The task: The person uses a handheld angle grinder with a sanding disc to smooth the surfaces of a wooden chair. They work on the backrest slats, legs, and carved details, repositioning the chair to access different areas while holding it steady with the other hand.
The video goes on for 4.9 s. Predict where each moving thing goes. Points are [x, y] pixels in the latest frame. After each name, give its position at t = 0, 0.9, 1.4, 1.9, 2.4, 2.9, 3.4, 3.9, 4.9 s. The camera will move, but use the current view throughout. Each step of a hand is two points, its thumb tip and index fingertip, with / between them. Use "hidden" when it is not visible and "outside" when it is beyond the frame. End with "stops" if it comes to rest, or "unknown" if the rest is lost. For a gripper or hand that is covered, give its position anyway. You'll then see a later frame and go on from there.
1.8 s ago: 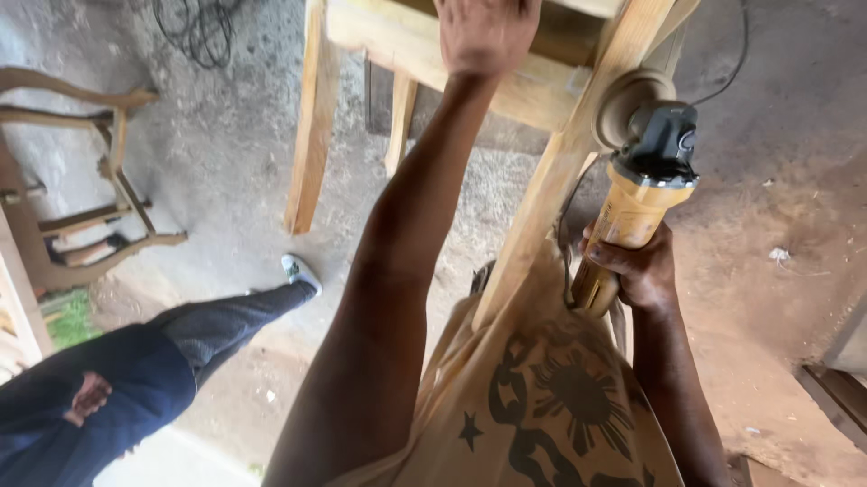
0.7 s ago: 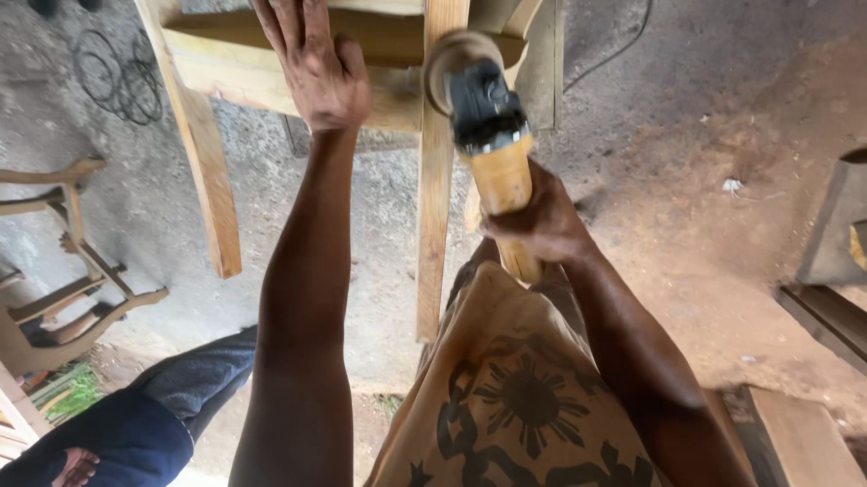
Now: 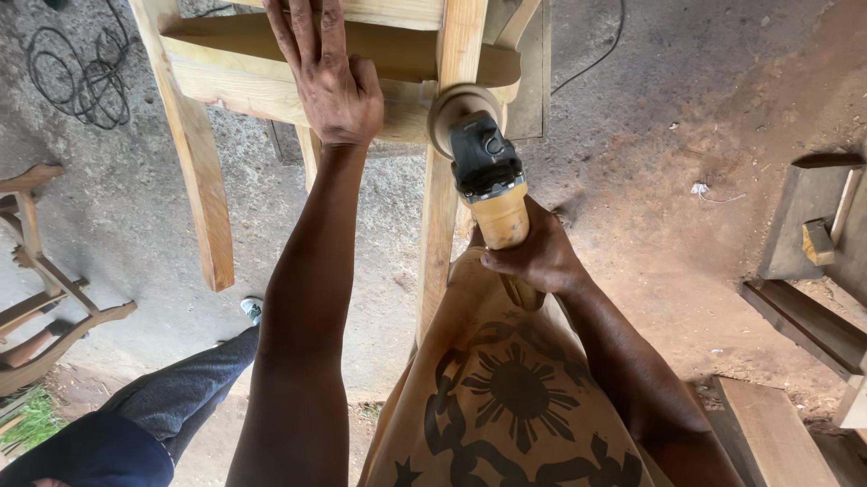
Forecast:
yellow angle grinder with sanding disc: [494, 200] [526, 189] [552, 184] [539, 189] [553, 187] [505, 229] [510, 229] [509, 225] [498, 227]
unfinished wooden chair with slatted back: [352, 84] [352, 96] [359, 97] [365, 96] [364, 98] [372, 109] [372, 107] [373, 104] [370, 97]
left hand: [341, 59]/outside [326, 70]/outside [324, 67]/outside [321, 63]/outside [323, 63]/outside [314, 54]/outside [318, 61]/outside [322, 66]/outside [325, 68]/outside
right hand: [484, 248]/[493, 196] [492, 240]/[506, 204] [528, 231]/[521, 202] [516, 234]/[510, 201] [531, 232]/[525, 200] [494, 279]/[485, 243] [501, 276]/[489, 240] [508, 271]/[491, 235] [485, 281]/[488, 241]

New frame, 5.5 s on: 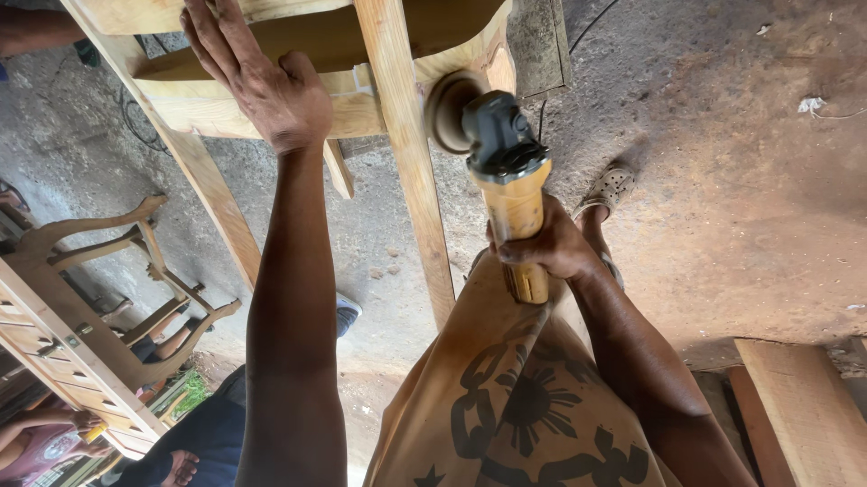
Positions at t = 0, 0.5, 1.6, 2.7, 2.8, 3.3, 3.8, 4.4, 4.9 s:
yellow angle grinder with sanding disc: [512, 193] [502, 199] [521, 183] [540, 158] [545, 153] [515, 185] [518, 193] [523, 188] [520, 185]
left hand: [278, 67]/outside [279, 66]/outside [276, 67]/outside [267, 63]/outside [263, 61]/outside [266, 66]/outside [255, 50]/outside [266, 57]/outside [270, 55]/outside
right hand: [495, 256]/[493, 219] [494, 259]/[488, 223] [520, 248]/[502, 209] [556, 212]/[517, 182] [557, 207]/[520, 177] [513, 239]/[496, 202] [513, 244]/[497, 205] [509, 245]/[496, 204] [504, 243]/[496, 199]

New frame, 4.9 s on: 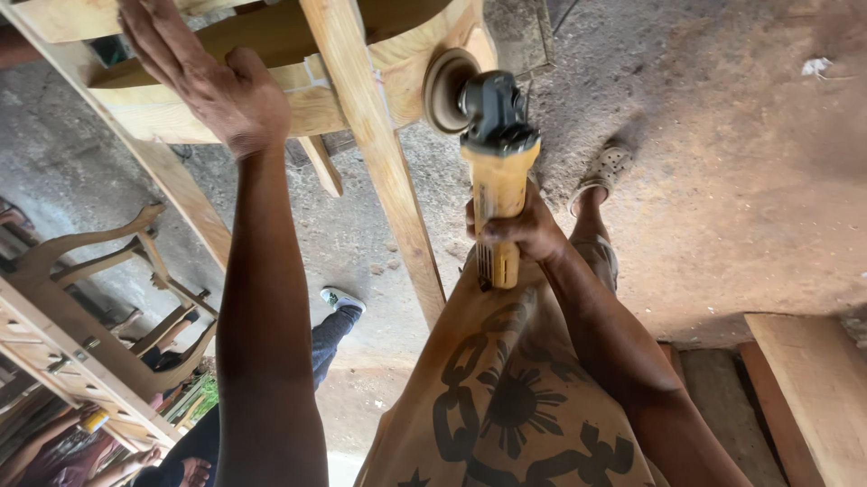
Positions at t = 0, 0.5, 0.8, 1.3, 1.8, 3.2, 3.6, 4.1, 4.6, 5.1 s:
yellow angle grinder with sanding disc: [499, 173] [522, 158] [493, 149] [574, 123] [755, 200] outside outside outside outside outside
unfinished wooden chair with slatted back: [291, 88] [281, 83] [272, 80] [282, 89] [313, 110] [269, 41] [253, 32] [291, 10] [299, 23] [287, 24]
left hand: [227, 51]/outside [229, 51]/outside [241, 61]/outside [224, 50]/outside [644, 327]/[664, 306] [454, 195]/[422, 178] [459, 203]/[437, 188] [437, 152]/[400, 136] [419, 118]/[363, 115] [339, 54]/[276, 81]
right hand: [485, 235]/[475, 190] [507, 215]/[489, 175] [472, 220]/[474, 175] [556, 180]/[544, 144] [718, 228]/[698, 211] outside outside outside outside outside

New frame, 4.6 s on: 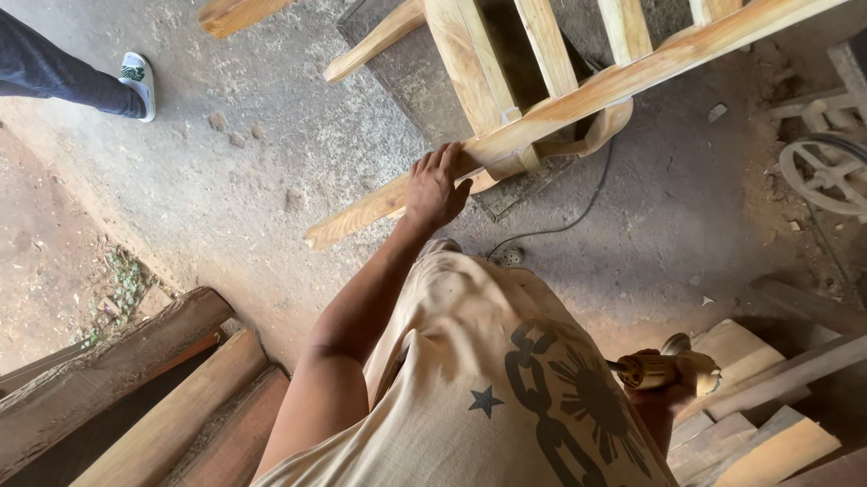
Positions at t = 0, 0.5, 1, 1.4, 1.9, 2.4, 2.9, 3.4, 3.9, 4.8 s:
yellow angle grinder with sanding disc: [667, 372] [655, 370] [613, 376] [592, 380] [601, 375] [635, 364] [688, 383] [702, 362] [650, 314] [652, 298]
unfinished wooden chair with slatted back: [494, 74] [492, 65] [481, 52] [470, 53] [452, 53] [463, 84] [455, 101] [451, 81] [411, 7] hidden
left hand: [468, 183]/[455, 142] [503, 133]/[467, 79] [456, 192]/[475, 131] [433, 182]/[458, 136] [417, 178]/[437, 116] [458, 226]/[437, 178] [481, 183]/[465, 170] [476, 173]/[459, 148] [409, 62]/[404, 60] unknown
right hand: [683, 354]/[672, 355] [670, 357]/[660, 358] [630, 361]/[621, 360] [617, 368]/[608, 366] [619, 363]/[619, 352] [648, 348]/[641, 342] [700, 368]/[688, 358] [717, 347]/[708, 338] [664, 297]/[647, 287] [661, 278]/[654, 273]

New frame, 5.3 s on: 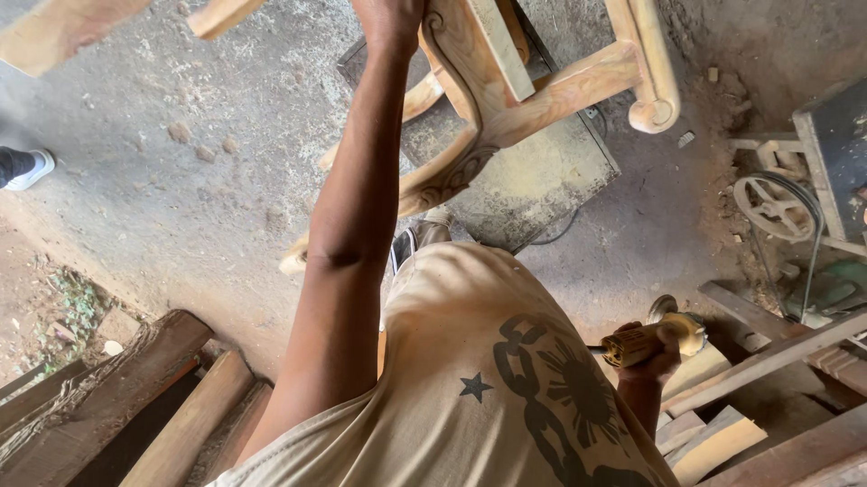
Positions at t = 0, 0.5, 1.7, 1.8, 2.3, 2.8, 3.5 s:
yellow angle grinder with sanding disc: [653, 340] [649, 346] [696, 358] [701, 354] [671, 296] [633, 297] [636, 377]
unfinished wooden chair with slatted back: hidden [482, 106] [508, 124] [440, 59] stops
right hand: [667, 324]/[655, 315] [658, 340]/[651, 353] [686, 357]/[675, 347] [689, 355]/[676, 341] [630, 312]/[633, 280] [583, 304]/[592, 282] [593, 373]/[608, 359]

